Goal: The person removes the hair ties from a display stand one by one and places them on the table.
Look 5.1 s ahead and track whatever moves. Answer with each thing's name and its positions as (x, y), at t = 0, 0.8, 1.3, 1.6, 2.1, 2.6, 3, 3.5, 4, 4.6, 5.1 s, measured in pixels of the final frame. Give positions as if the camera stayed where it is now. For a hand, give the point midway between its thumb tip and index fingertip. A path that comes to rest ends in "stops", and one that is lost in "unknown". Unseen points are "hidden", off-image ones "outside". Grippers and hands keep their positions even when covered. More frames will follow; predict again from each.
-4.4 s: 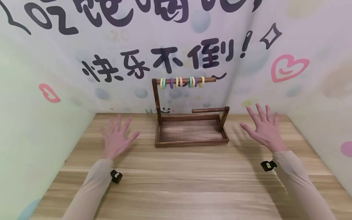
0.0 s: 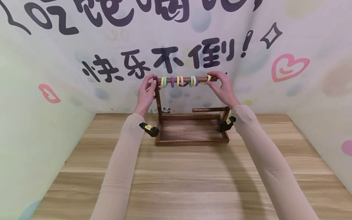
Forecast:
pale yellow hair tie: (208, 79) (215, 79) (219, 79) (220, 80) (221, 83) (221, 88) (219, 94) (214, 103) (209, 109) (206, 115) (200, 122)
right hand: (207, 78) (213, 78) (218, 78) (219, 78) (222, 80) (222, 86) (220, 93) (215, 101) (211, 108) (207, 114) (201, 120)

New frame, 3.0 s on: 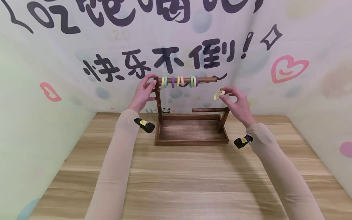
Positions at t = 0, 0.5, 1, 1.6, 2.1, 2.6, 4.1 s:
pale yellow hair tie: (219, 95) (214, 103) (209, 110) (206, 115) (200, 122) (192, 128) (167, 146)
right hand: (220, 93) (215, 101) (211, 108) (207, 114) (201, 120) (193, 126) (168, 144)

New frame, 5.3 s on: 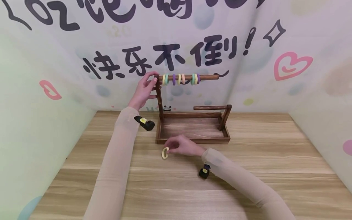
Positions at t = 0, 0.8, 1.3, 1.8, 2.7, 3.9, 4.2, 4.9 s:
right hand: (165, 151) (168, 153) (171, 150) (174, 144) (191, 126) (207, 104) (209, 97) (211, 80)

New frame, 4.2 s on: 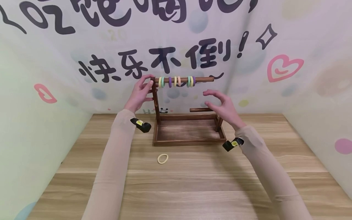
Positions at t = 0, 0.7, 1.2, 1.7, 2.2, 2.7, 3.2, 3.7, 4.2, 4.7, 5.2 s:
purple hair tie: (195, 81) (195, 81) (195, 81) (195, 81) (194, 81) (194, 81) (195, 80) (204, 80) (212, 80) (217, 80) (220, 84)
right hand: (204, 98) (207, 82) (204, 77) (197, 78) (192, 80) (192, 79) (194, 80) (202, 79) (211, 78) (215, 79) (219, 84)

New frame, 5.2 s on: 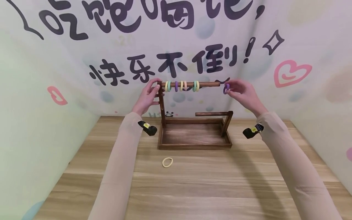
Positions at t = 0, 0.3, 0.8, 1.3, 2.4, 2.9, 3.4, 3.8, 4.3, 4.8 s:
purple hair tie: (226, 89) (225, 92) (222, 99) (218, 108) (212, 121) (205, 127) (200, 132) (196, 137) (187, 144) (181, 152)
right hand: (225, 88) (225, 91) (222, 99) (217, 107) (212, 120) (206, 126) (201, 132) (196, 137) (187, 144) (181, 151)

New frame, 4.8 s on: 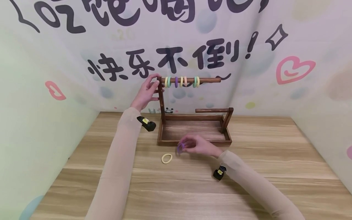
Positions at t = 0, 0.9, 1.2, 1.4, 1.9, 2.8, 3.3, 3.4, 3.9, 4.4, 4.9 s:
purple hair tie: (180, 149) (178, 156) (177, 157) (177, 158) stops
right hand: (181, 148) (178, 155) (177, 155) (177, 156) (179, 157) (186, 147) (189, 139) (191, 135) (196, 114) (203, 93) (201, 84)

